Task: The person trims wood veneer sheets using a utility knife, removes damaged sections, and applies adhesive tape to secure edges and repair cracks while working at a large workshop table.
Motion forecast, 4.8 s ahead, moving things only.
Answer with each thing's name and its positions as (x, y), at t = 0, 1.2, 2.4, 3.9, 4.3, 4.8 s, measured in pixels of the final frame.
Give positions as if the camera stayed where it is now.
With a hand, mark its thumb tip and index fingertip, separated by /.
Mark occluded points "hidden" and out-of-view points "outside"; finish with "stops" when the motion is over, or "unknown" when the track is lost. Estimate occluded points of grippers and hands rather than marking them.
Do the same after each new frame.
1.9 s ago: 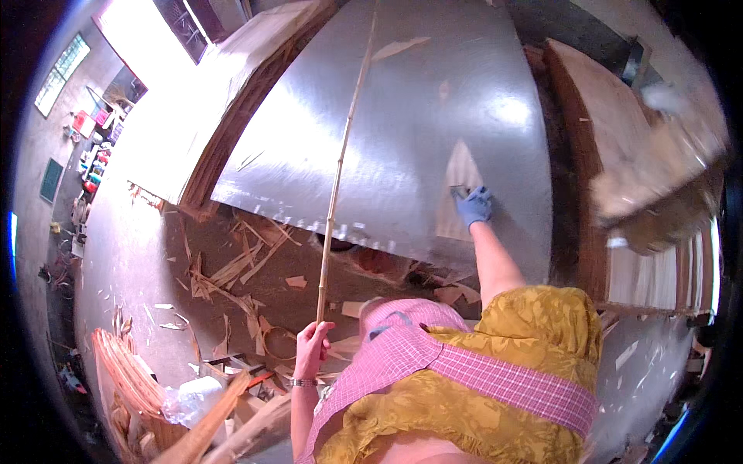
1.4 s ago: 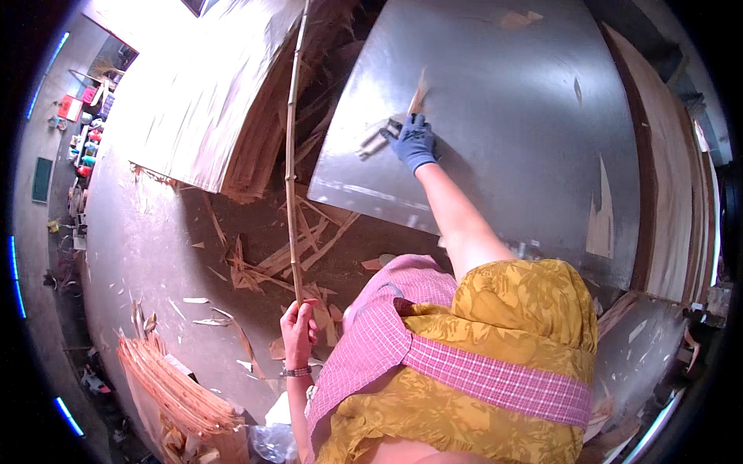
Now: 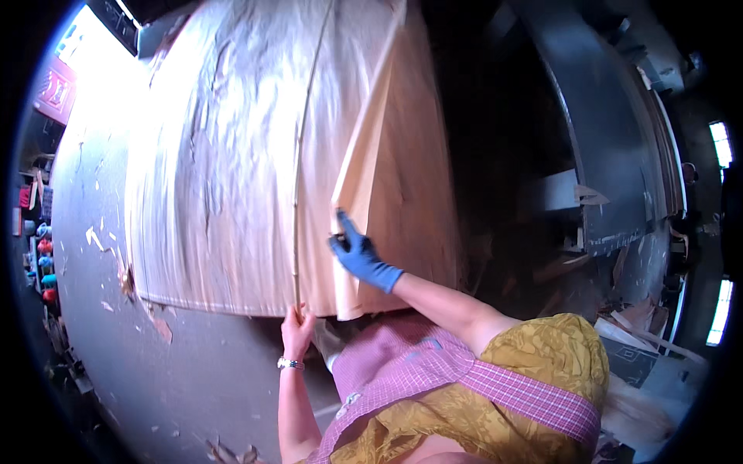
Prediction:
long bamboo stick: (298, 151) (362, 330) (623, 273) (652, 223) (644, 231) (644, 216)
utility knife: (337, 241) (366, 280) (633, 247) (655, 206) (651, 216) (647, 227)
large veneer sheet with holes: (290, 162) (127, 269) (683, 209) (687, 191) (683, 197) (692, 205)
left hand: (309, 314)/(302, 306) (219, 297)/(234, 288) (592, 230)/(581, 225) (617, 207)/(617, 211) (614, 216)/(614, 219) (612, 215)/(611, 219)
right hand: (331, 240)/(341, 211) (342, 281)/(349, 279) (630, 243)/(630, 242) (655, 207)/(652, 205) (644, 238)/(644, 239) (652, 225)/(649, 225)

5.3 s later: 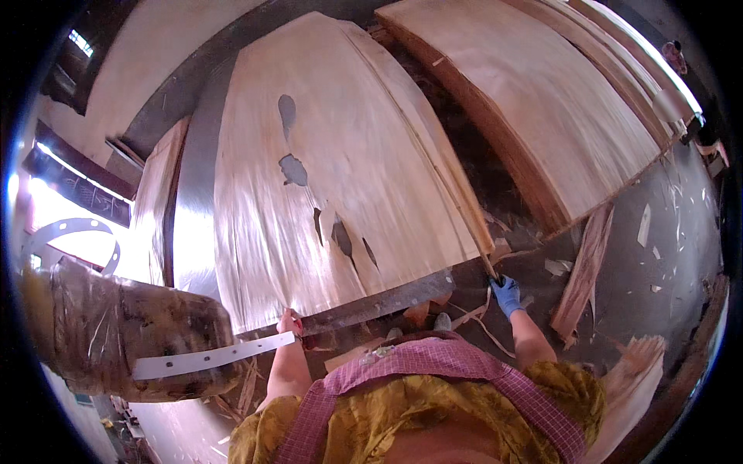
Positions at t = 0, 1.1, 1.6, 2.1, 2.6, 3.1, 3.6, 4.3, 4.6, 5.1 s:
long bamboo stick: (462, 215) (216, 183) (216, 183) (216, 183) (216, 183) (216, 183) hidden hidden hidden hidden
utility knife: (497, 280) (534, 246) (523, 157) (495, 103) (468, 69) (458, 66) (421, 40) (397, 28) (387, 23) (383, 20)
large veneer sheet with holes: (337, 186) (258, 142) stops
large intact veneer sheet: (534, 99) (534, 99) (534, 99) (534, 99) (534, 99) (534, 99) (534, 99) (420, 13) (412, 9) (413, 10)
thin veneer sliver: hidden hidden hidden (466, 95) (444, 89) (378, 88) hidden hidden hidden hidden
left hand: (286, 304)/(291, 311) (389, 236)/(375, 217) (387, 184)/(374, 172) (430, 84)/(427, 78) (444, 76)/(440, 79) (375, 78)/(373, 82) (389, 28)/(388, 33) (390, 21)/(387, 25) (383, 21)/(383, 24) (384, 26)/(382, 29)
right hand: (490, 280)/(497, 282) (535, 248)/(538, 242) (526, 162)/(526, 157) (499, 104)/(500, 100) (471, 70)/(471, 66) (457, 66)/(461, 63) (421, 40)/(424, 40) (395, 27)/(398, 29) (386, 22)/(388, 24) (381, 19)/(384, 22)

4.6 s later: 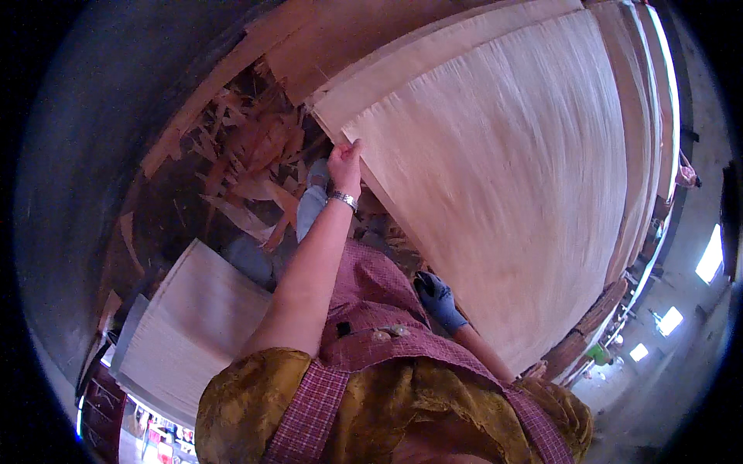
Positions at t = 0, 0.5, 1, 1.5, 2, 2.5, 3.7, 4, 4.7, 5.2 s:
utility knife: (419, 280) (406, 268) (414, 266) (406, 236) (412, 238) (352, 211) (331, 178) (335, 175) (398, 255) (398, 195)
large intact veneer sheet: (493, 174) (493, 168) (503, 173) (515, 189) (555, 176) (522, 195) (428, 154) (431, 146) (525, 193) (561, 139)
left hand: (358, 139)/(354, 146) (355, 148)/(349, 158) (355, 142)/(344, 150) (351, 134)/(339, 137) (387, 181)/(382, 187) (346, 151)/(337, 148) (337, 141)/(327, 135) (338, 138)/(328, 131) (511, 52)/(497, 76) (557, 28)/(547, 30)
right hand: (417, 284)/(419, 275) (404, 274)/(408, 263) (412, 272)/(415, 262) (405, 244)/(407, 232) (409, 220)/(392, 210) (349, 193)/(344, 190) (336, 156)/(332, 175) (338, 152)/(335, 158) (389, 228)/(386, 225) (316, 206)/(315, 207)

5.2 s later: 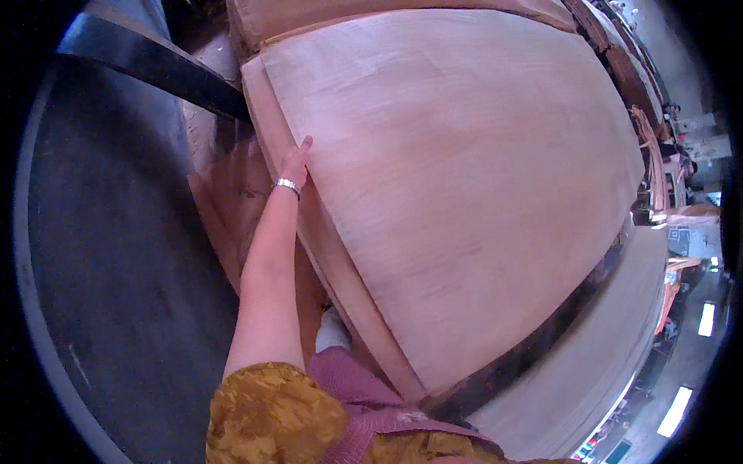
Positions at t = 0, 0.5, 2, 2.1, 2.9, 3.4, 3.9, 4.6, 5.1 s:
utility knife: (467, 393) (434, 380) (449, 457) (447, 459) (532, 426) hidden hidden hidden hidden
large intact veneer sheet: (459, 186) (433, 159) (479, 138) stops
left hand: (307, 136)/(311, 145) (301, 114)/(302, 128) (469, 368)/(480, 347) (475, 369)/(485, 349) (505, 359)/(500, 349) (446, 418)/(438, 416) (419, 430)/(415, 427) (387, 412)/(377, 408) (346, 387)/(332, 383)
right hand: (452, 413)/(452, 410) (424, 388)/(424, 385) (444, 459)/(446, 456) (444, 460)/(445, 457) (532, 426)/(530, 422) (549, 385)/(548, 377) (530, 401)/(526, 395) (471, 392)/(472, 384) (477, 389)/(470, 382)

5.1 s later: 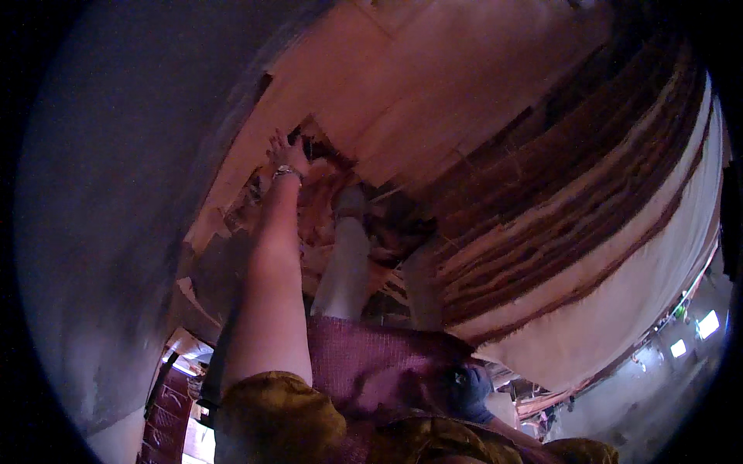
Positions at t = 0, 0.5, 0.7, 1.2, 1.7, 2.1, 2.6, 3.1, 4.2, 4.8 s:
long reddish veneer strip: (267, 128) (321, 91) (425, 97) hidden hidden outside outside outside (567, 459) (557, 448)
left hand: (302, 160)/(295, 132) (283, 167)/(273, 144) (249, 184)/(245, 169) unknown
right hand: (453, 380)/(460, 366) (450, 376)/(456, 363) (446, 373)/(450, 364) (452, 405)/(457, 396) (470, 419)/(472, 412) (473, 421)/(472, 417) (476, 424)/(473, 421) (485, 427)/(483, 424) (545, 434)/(545, 431) (531, 462)/outside

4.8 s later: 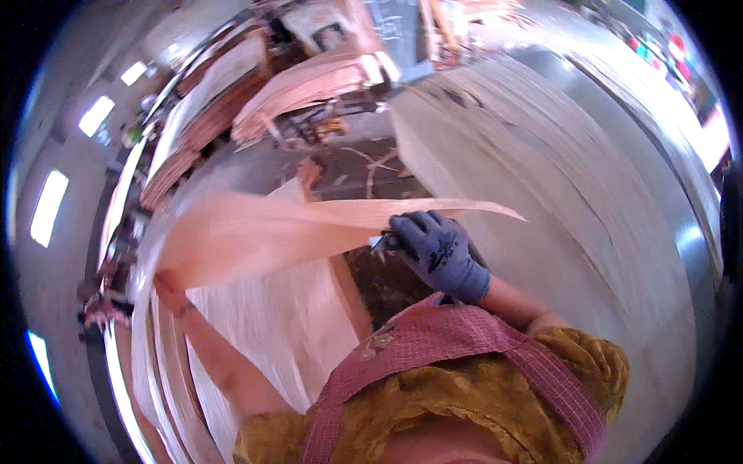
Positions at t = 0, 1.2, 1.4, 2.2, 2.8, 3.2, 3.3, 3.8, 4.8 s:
long bamboo stick: (546, 174) (546, 174) (546, 174) (546, 174) (546, 174) hidden hidden hidden (491, 181)
utility knife: (384, 241) (588, 218) (592, 215) (545, 234) (552, 198) (564, 198) (566, 200) (590, 173) (538, 239)
long reddish veneer strip: (296, 230) (493, 178) (491, 183) (481, 198) (486, 169) (505, 177) (505, 174) (538, 169) (528, 148)
torn pale veneer piece: hidden (473, 106) (473, 106) (453, 33) hidden hidden hidden hidden hidden
left hand: (157, 273)/(156, 266) (418, 143)/(407, 145) (448, 100)/(446, 94) (447, 30)/(446, 32) (465, 120)/(474, 111) (463, 113)/(464, 109) (467, 107)/(468, 103) (495, 94)/(499, 91) (474, 149)/(475, 144)
right hand: (404, 247)/(398, 222) (592, 222)/(595, 224) (593, 216)/(602, 212) (544, 237)/(564, 228) (553, 195)/(565, 190) (565, 202)/(574, 199) (565, 204)/(574, 200) (585, 177)/(590, 177) (539, 244)/(547, 237)

